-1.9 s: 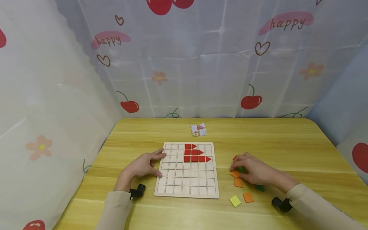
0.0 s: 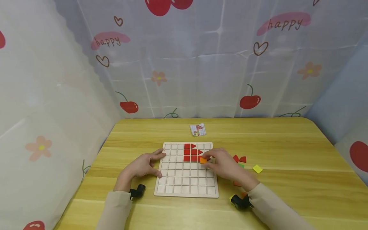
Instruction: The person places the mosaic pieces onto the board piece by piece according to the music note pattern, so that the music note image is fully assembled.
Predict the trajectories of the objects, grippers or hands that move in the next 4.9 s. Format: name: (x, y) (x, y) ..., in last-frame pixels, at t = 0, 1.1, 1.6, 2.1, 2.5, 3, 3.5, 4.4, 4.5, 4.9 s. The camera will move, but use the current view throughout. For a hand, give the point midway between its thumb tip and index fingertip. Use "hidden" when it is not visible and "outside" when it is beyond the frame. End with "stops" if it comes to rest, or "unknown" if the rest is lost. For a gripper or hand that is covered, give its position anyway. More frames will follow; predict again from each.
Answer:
orange square tile: (203, 160) (184, 164) stops
right hand: (204, 162) (187, 164) (188, 166) (188, 165) (195, 162) (211, 164) (225, 164) (240, 168) stops

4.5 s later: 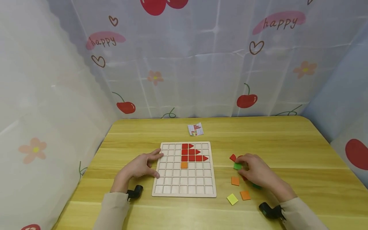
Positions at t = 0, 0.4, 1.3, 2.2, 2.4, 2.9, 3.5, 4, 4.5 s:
green square tile: (237, 166) (237, 166) (224, 162) (197, 165) (191, 168) (184, 173) stops
right hand: (238, 168) (237, 166) (225, 162) (197, 166) (191, 170) (186, 173) stops

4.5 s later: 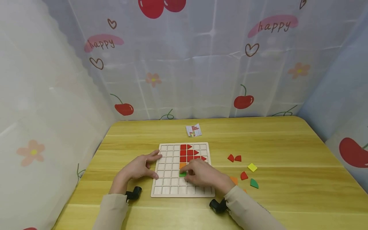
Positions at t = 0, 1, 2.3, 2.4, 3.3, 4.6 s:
orange square tile: (234, 181) hidden (233, 181) (232, 180) (214, 176) (200, 174)
right hand: (184, 176) (209, 172) (231, 180) (231, 179) (214, 178) (200, 176)

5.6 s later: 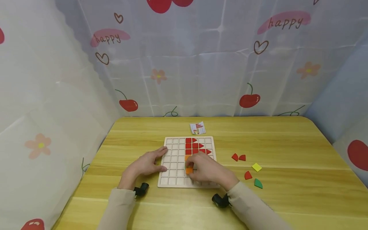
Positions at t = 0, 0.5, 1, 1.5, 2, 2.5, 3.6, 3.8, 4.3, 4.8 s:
red quarter-circle tile: (248, 176) (248, 176) (248, 176) (248, 176) hidden hidden (242, 174) (241, 173) (236, 173) (220, 172)
right hand: (188, 172) (190, 171) (188, 172) (196, 169) (219, 165) (240, 168) (240, 175) (241, 176) (238, 175) (221, 174)

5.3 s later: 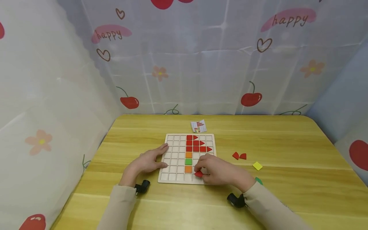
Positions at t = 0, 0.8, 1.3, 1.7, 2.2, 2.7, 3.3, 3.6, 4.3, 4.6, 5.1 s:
red quarter-circle tile: (198, 174) (188, 177) stops
yellow square tile: (258, 165) (258, 165) (258, 165) (258, 165) (258, 165) (257, 166) (257, 166) (258, 166) (254, 164) (243, 159) (218, 157)
right hand: (199, 176) (190, 177) (190, 176) (190, 175) (211, 173) (241, 167) (255, 167) (258, 167) (255, 165) (244, 161) (220, 158)

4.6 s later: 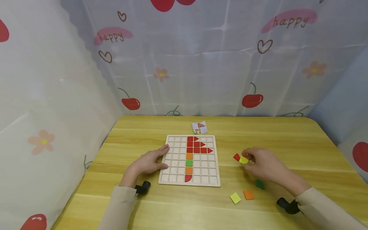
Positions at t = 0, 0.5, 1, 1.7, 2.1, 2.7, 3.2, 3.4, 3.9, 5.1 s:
yellow square tile: (244, 160) (219, 158) (198, 161) (180, 174) (180, 176) stops
right hand: (245, 162) (221, 159) (200, 162) (184, 176) (184, 178) (181, 179) (186, 179) (193, 181) (212, 185) (233, 197)

